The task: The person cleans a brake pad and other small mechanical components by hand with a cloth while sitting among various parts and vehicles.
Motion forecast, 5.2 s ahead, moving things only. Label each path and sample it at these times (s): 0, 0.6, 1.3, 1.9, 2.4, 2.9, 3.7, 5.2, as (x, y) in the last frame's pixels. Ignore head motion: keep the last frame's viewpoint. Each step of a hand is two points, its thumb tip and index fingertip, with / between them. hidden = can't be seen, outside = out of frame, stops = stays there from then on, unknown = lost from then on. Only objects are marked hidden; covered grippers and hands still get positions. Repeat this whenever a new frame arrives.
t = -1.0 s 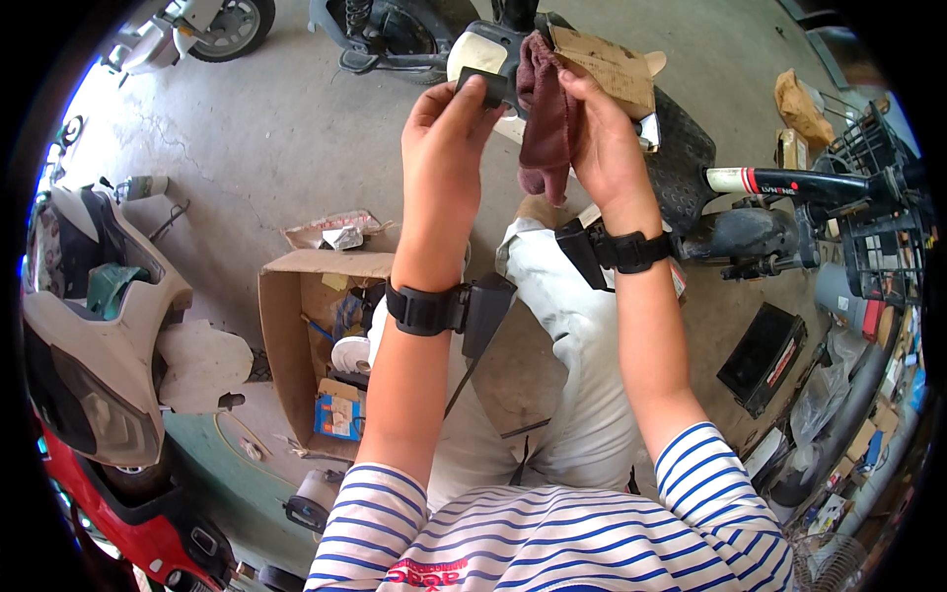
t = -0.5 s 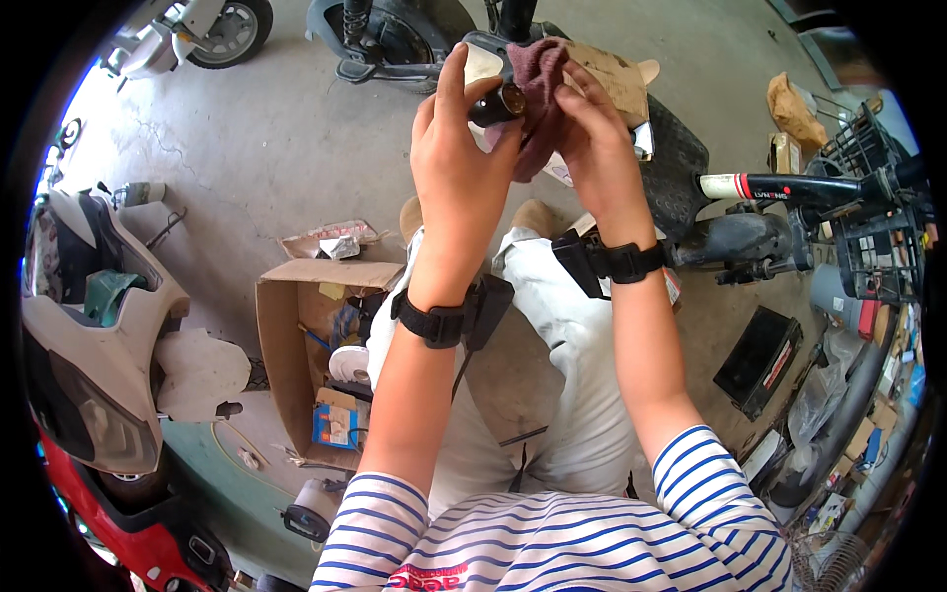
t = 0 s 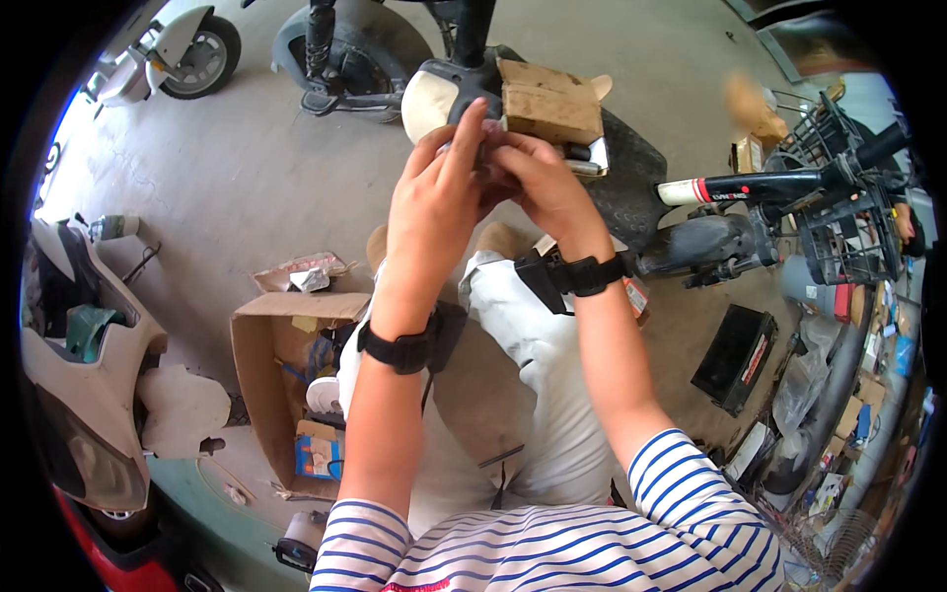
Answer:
maroon cloth: (493, 152) (511, 177) (548, 197) (544, 210) (542, 220) (539, 219) (549, 210) (436, 134)
silver metal socket: (583, 167) (583, 167) (548, 141) (563, 150) hidden hidden hidden (573, 175)
left hand: (473, 173)/(484, 105) (445, 179)/(416, 110) (479, 184)/(479, 109) (489, 201)/(503, 141) (501, 212)/(511, 161) (511, 225)/(523, 183) (522, 216)/(537, 174) (442, 163)/(426, 172)
right hand: (491, 152)/(471, 146) (528, 131)/(504, 134) (559, 135)/(553, 152) (560, 155)/(577, 149) (552, 166)/(566, 166) (541, 176)/(548, 168) (553, 183)/(553, 181) (456, 144)/(437, 132)

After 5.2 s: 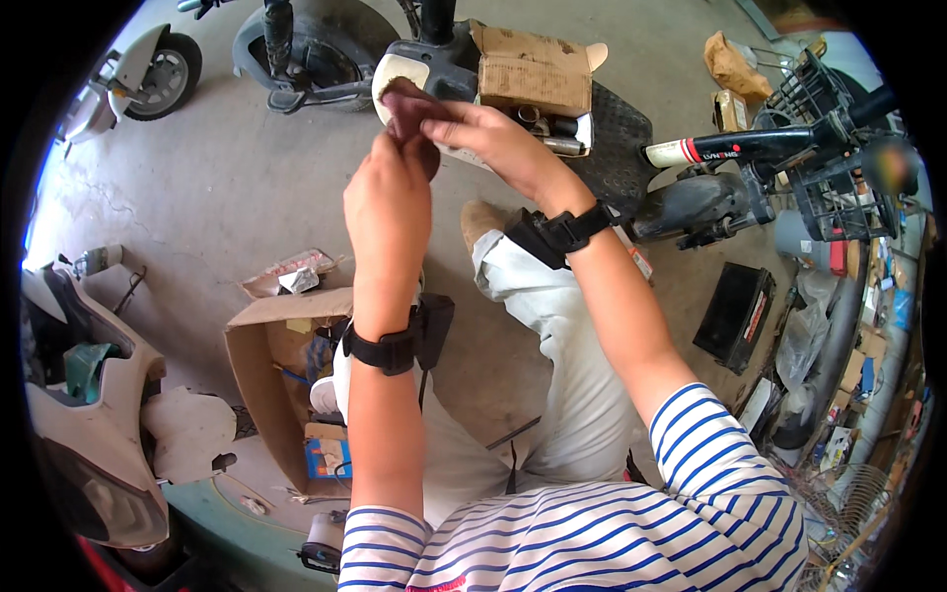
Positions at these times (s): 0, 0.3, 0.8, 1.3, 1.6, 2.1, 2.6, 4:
maroon cloth: (411, 115) (406, 125) (388, 129) (413, 134) (420, 130) (439, 125) (458, 124) (492, 141)
small cardboard parts box with lid: (534, 95) (534, 95) (534, 95) (529, 98) (540, 107) (543, 125) (539, 134) (581, 308)
left hand: (420, 144)/(404, 156) (402, 146)/(394, 156) (389, 152)/(377, 172) (408, 162)/(395, 176) (416, 157)/(402, 171) (432, 150)/(416, 164) (448, 149)/(431, 162) (490, 156)/(464, 166)
right hand: (433, 123)/(412, 113) (412, 141)/(427, 145) (570, 65)/(562, 68) (606, 86)/(585, 82) (627, 96)/(606, 93) (607, 111)/(593, 109) (576, 128)/(580, 114) (581, 335)/(602, 319)

